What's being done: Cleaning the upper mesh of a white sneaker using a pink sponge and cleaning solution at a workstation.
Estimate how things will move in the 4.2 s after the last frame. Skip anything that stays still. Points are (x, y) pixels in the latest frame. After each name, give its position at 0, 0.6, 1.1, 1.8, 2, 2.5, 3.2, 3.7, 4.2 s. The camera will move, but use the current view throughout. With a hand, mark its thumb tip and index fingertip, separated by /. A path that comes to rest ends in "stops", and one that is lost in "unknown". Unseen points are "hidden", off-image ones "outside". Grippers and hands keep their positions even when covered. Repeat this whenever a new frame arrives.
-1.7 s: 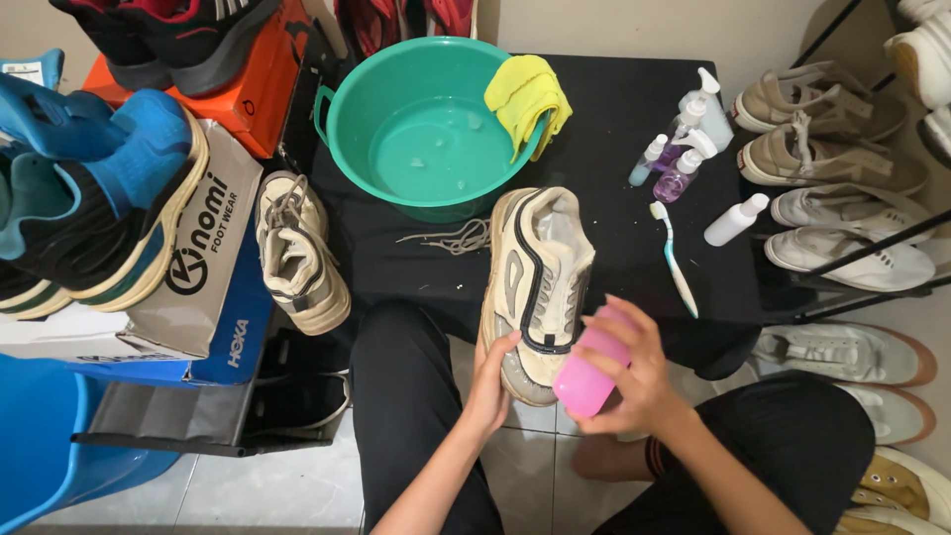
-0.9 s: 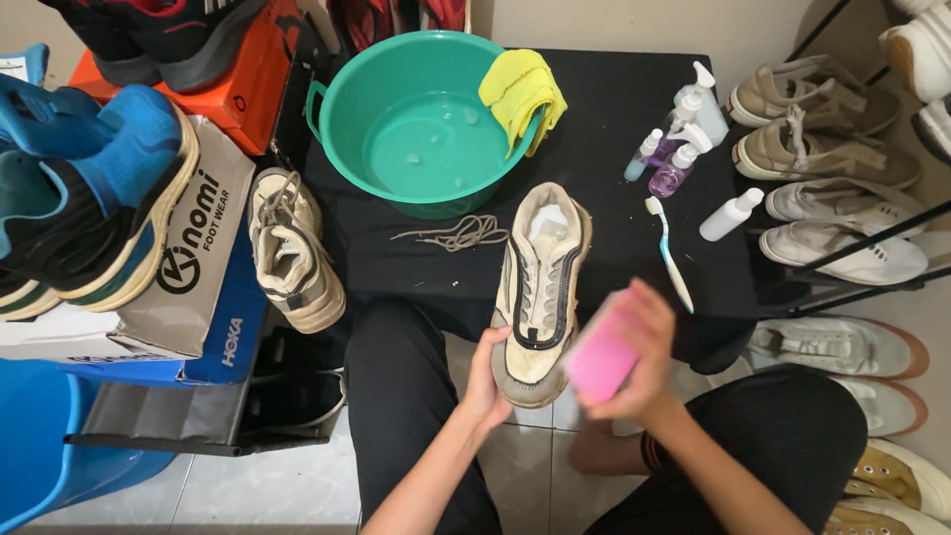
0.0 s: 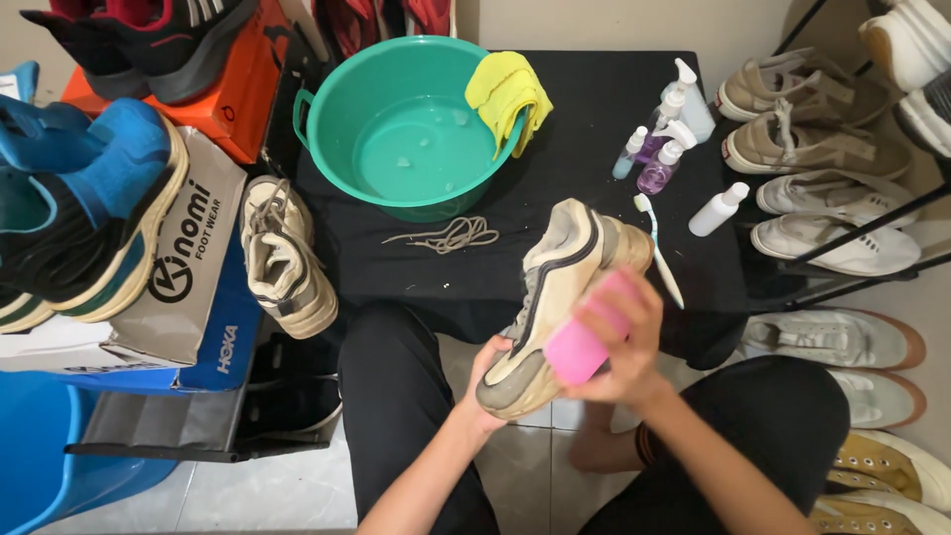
left hand: (512, 337)/(543, 341) (512, 330)/(542, 337) (496, 330)/(519, 340) (511, 325)/(520, 323) (510, 330)/(515, 321) (509, 329)/(514, 318) (511, 330)/(517, 319) stops
right hand: (545, 375)/(582, 300) (580, 286)/(612, 234) (559, 293)/(582, 241) (550, 320)/(567, 256) (551, 340)/(574, 258) (580, 304)/(604, 245) (555, 337)/(567, 294) (567, 325)/(591, 267) (568, 326)/(588, 256)

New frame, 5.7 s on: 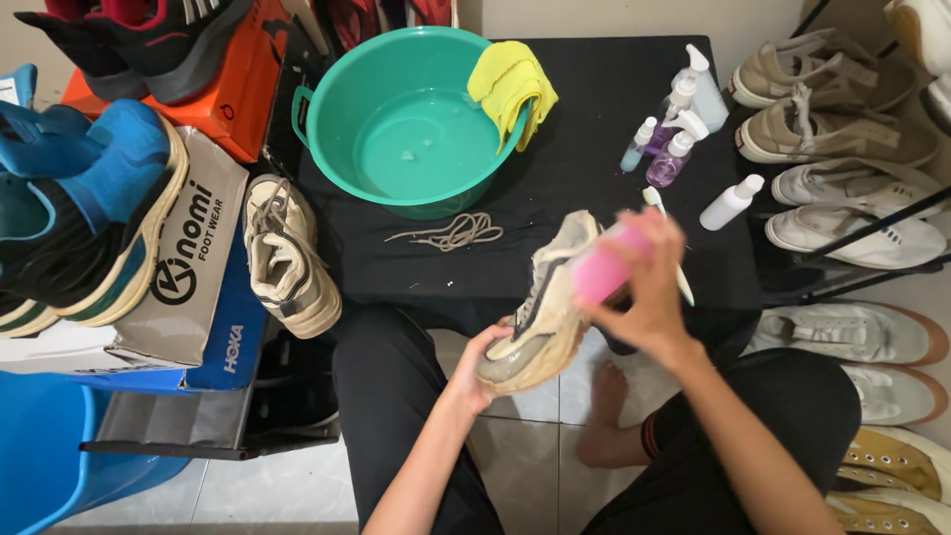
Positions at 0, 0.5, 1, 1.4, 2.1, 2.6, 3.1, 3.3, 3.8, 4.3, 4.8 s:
left hand: (510, 325)/(518, 315) (511, 328)/(518, 314) (512, 334)/(522, 319) (513, 334)/(524, 317) (511, 324)/(517, 313) (508, 320)/(519, 321) (505, 326)/(517, 334) stops
right hand: (570, 298)/(598, 240) (580, 283)/(612, 230) (573, 305)/(601, 248) (575, 303)/(608, 250) (577, 289)/(610, 234) (579, 292)/(613, 236) (574, 299)/(601, 242) (549, 339)/(561, 281) (558, 323)/(570, 268) (572, 309)/(585, 251) (575, 301)/(581, 242)

